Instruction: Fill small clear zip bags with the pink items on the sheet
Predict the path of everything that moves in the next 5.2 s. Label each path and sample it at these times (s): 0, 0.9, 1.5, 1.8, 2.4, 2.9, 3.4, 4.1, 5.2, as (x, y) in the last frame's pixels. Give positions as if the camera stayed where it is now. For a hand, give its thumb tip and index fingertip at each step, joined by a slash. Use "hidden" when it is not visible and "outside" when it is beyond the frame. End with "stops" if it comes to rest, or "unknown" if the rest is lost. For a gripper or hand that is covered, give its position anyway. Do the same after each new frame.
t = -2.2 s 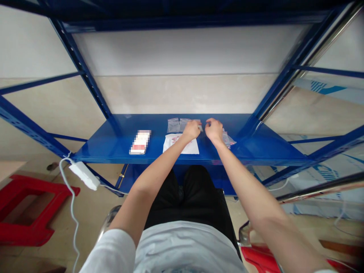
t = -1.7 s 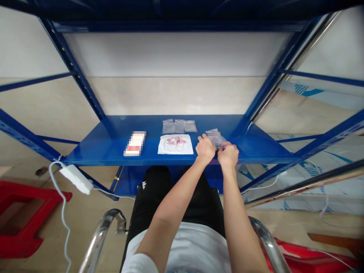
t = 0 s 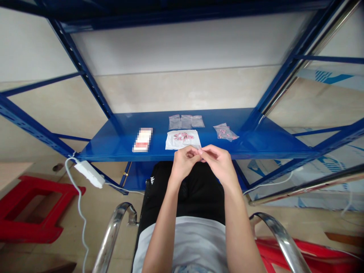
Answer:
small clear zip bag: (200, 155) (198, 153) (197, 149) (196, 151) (194, 149) (187, 138) (178, 136) (177, 134) (186, 130)
left hand: (203, 154)/(200, 156) (198, 154)/(199, 158) (192, 152)/(192, 157) (188, 152)/(194, 153) (192, 153)/(192, 148) (176, 145)/(177, 142) (176, 142)/(176, 136) (177, 142)/(176, 136) (174, 136)/(175, 135)
right hand: (198, 151)/(198, 154) (199, 152)/(198, 155) (201, 151)/(198, 154) (200, 151)/(200, 155) (202, 148)/(200, 148) (191, 135)/(195, 136) (181, 132)/(177, 135) (180, 131)/(176, 130) (190, 129)/(195, 130)

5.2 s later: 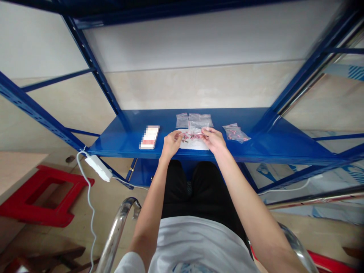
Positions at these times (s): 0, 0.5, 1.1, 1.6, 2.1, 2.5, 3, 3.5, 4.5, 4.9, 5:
small clear zip bag: (194, 130) (194, 128) (207, 118) stops
small clear zip bag: (237, 133) (237, 133) (237, 133) (237, 133) (239, 133) (238, 135) (225, 142) (213, 151) (209, 162) (212, 162) (213, 161)
left hand: (181, 135)/(183, 134) (189, 131)/(189, 126) (203, 122)/(201, 113) (204, 118)/(207, 114) (240, 140)/(234, 133) (229, 134)/(222, 125) (210, 144)/(207, 139) (207, 151)/(206, 152) (208, 151)/(209, 154) stops
right hand: (198, 128)/(204, 129) (197, 133)/(202, 129) (211, 123)/(214, 119) (211, 120)/(211, 119) (238, 139)/(241, 138) (242, 140)/(239, 140) (222, 143)/(227, 140) (215, 147)/(220, 143) (208, 148)/(206, 152) stops

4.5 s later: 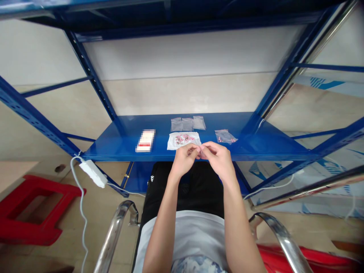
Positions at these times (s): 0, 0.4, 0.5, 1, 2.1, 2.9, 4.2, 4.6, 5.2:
small clear zip bag: (200, 152) (200, 152) (201, 151) (204, 143) (199, 143) (191, 134) (191, 135) (192, 135) (200, 125)
left hand: (201, 150)/(202, 152) (201, 152)/(201, 154) (202, 152)/(202, 154) (201, 149)/(201, 153) (191, 146)/(193, 143) (185, 141)/(183, 135) (186, 143)/(186, 132) (186, 142)/(184, 131) (186, 139)/(184, 132)
right hand: (201, 147)/(199, 151) (200, 148)/(199, 151) (200, 148)/(200, 152) (204, 147)/(201, 151) (207, 142)/(205, 143) (195, 132)/(196, 135) (192, 138)/(194, 134) (193, 137)/(195, 136) (198, 132)/(201, 131)

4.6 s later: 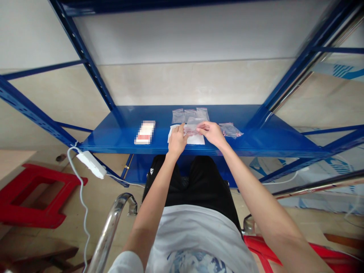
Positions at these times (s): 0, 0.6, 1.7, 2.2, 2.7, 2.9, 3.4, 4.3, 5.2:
small clear zip bag: (194, 127) (203, 117) (197, 122) (194, 129) (184, 114) (180, 112) stops
left hand: (187, 135)/(186, 124) (188, 132)/(185, 125) (194, 128)/(192, 126) (189, 126)/(187, 125) (182, 122)/(178, 117) (178, 118)/(176, 114) (174, 117)/(174, 115) (227, 137)/(229, 136) (219, 136)/(224, 131)
right hand: (195, 130)/(197, 129) (200, 124)/(204, 124) (198, 127)/(202, 127) (199, 130)/(204, 130) (187, 116)/(191, 116) (185, 115)/(185, 114) (185, 116)/(183, 116) (235, 137)/(232, 136) (238, 136)/(235, 135)

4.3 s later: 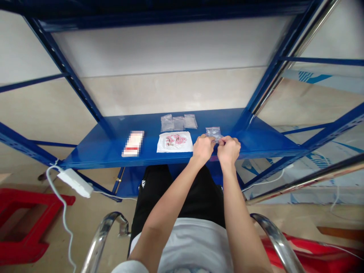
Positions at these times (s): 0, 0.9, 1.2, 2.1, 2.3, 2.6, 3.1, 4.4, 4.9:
small clear zip bag: (215, 136) (217, 136) (216, 137) (182, 156) (189, 158) (190, 159) (187, 156) (185, 146) (188, 153)
left hand: (214, 142)/(216, 141) (207, 142)/(211, 137) (203, 136)/(211, 128) (189, 152)/(185, 153) (193, 151)/(189, 154) (196, 156)/(192, 159) (190, 155)/(187, 158) (184, 151)/(186, 149) (183, 156)/(185, 149)
right hand: (222, 142)/(219, 141) (224, 141)/(222, 140) (224, 143)/(223, 142) (196, 146)/(196, 147) (191, 149)/(191, 152) (188, 153)/(189, 157) (186, 152)/(187, 154) (194, 144)/(196, 146) (188, 152)/(192, 153)

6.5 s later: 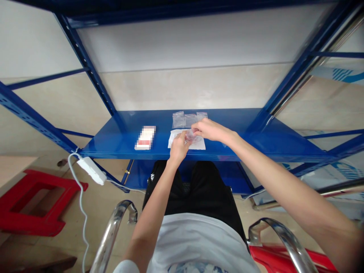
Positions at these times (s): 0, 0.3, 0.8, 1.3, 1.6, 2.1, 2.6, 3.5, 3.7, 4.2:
small clear zip bag: (191, 134) (192, 134) (195, 135) (196, 133) (196, 130) (201, 124) (205, 127) (200, 128) (201, 128) (206, 125)
left hand: (190, 143)/(190, 135) (190, 142)/(190, 134) (190, 142)/(189, 133) (190, 142)/(189, 133) (189, 141)/(188, 133) (190, 135)/(190, 134) (199, 150)/(196, 150) (184, 147)/(190, 143) (183, 142)/(188, 139) (187, 134)/(189, 133)
right hand: (198, 133)/(196, 136) (194, 134)/(194, 134) (196, 140)/(197, 135) (197, 137)/(199, 137) (197, 136)/(200, 134) (198, 132)/(202, 130) (200, 132)/(207, 132) (198, 134)/(204, 133) (198, 134)/(204, 132) (201, 130)/(209, 130)

